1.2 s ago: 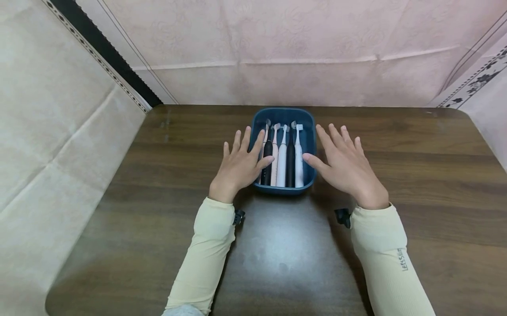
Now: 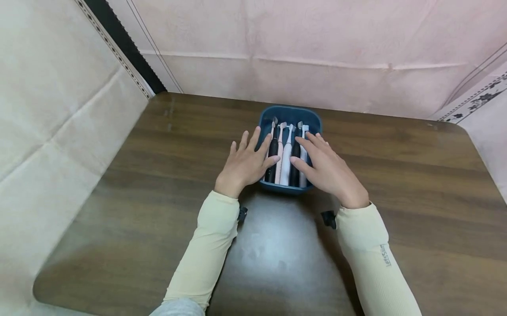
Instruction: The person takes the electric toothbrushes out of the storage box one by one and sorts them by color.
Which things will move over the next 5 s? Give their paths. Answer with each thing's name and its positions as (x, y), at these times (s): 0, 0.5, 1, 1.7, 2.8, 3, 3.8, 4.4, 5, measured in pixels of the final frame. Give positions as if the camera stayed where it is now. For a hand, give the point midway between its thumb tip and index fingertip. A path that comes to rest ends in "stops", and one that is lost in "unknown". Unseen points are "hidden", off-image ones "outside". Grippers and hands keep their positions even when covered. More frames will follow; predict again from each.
right hand: (293, 149) (287, 144) (286, 142) (285, 143) (285, 143) (286, 142) (289, 137) stops

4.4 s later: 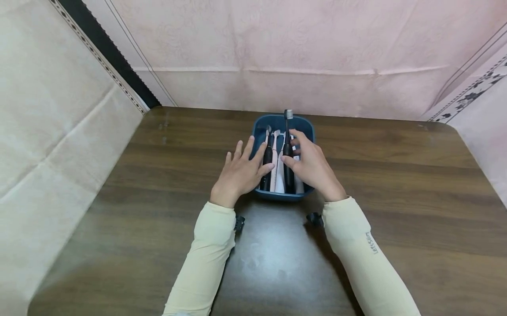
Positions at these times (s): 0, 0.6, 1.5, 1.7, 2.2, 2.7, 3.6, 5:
black electric toothbrush with white bristles: (288, 150) (289, 150) (339, 119) (360, 114) (371, 116) (365, 117) (349, 120) (340, 126)
right hand: (284, 144) (285, 143) (335, 110) (356, 106) (368, 108) (363, 109) (347, 113) (338, 119)

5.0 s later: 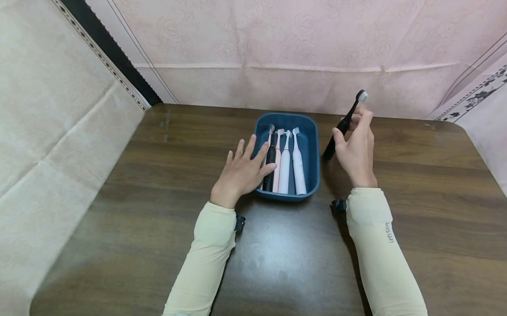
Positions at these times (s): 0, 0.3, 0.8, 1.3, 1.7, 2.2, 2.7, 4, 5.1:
right hand: (342, 118) (341, 120) (340, 122) (338, 124) (338, 122) (343, 120) (355, 117) (349, 101) (284, 127)

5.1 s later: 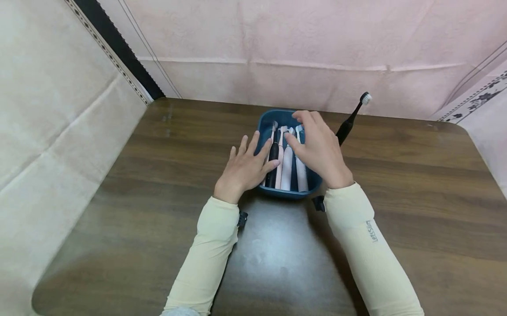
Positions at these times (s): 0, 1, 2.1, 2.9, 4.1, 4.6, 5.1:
black electric toothbrush with handle markings: (274, 154) (274, 154) (273, 153) (275, 151) (276, 146) (280, 140) (288, 128)
right hand: (289, 125) (271, 142) (267, 149) (267, 149) (269, 144) (274, 137) (281, 127)

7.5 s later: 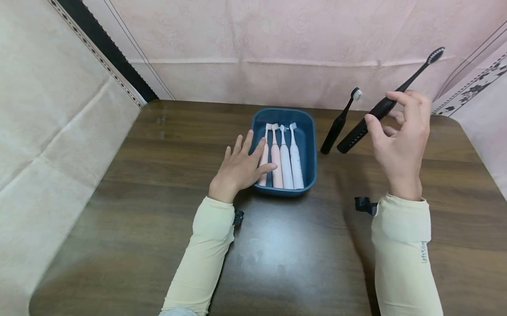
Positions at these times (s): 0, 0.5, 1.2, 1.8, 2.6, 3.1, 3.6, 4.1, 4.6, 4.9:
black electric toothbrush with handle markings: (387, 104) (379, 108) (371, 110) (360, 112) (355, 116) (355, 118) (355, 120) stops
right hand: (374, 105) (368, 108) (362, 110) (351, 113) (347, 119) (345, 121) (345, 122) (345, 122) (347, 123) (349, 126)

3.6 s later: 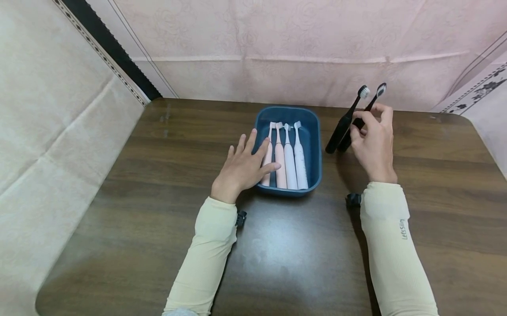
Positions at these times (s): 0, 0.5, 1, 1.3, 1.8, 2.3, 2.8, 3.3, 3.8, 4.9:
right hand: (351, 121) (351, 121) (353, 123) (355, 125) (358, 130) (379, 124) (416, 99) (363, 101) (295, 112) (286, 138)

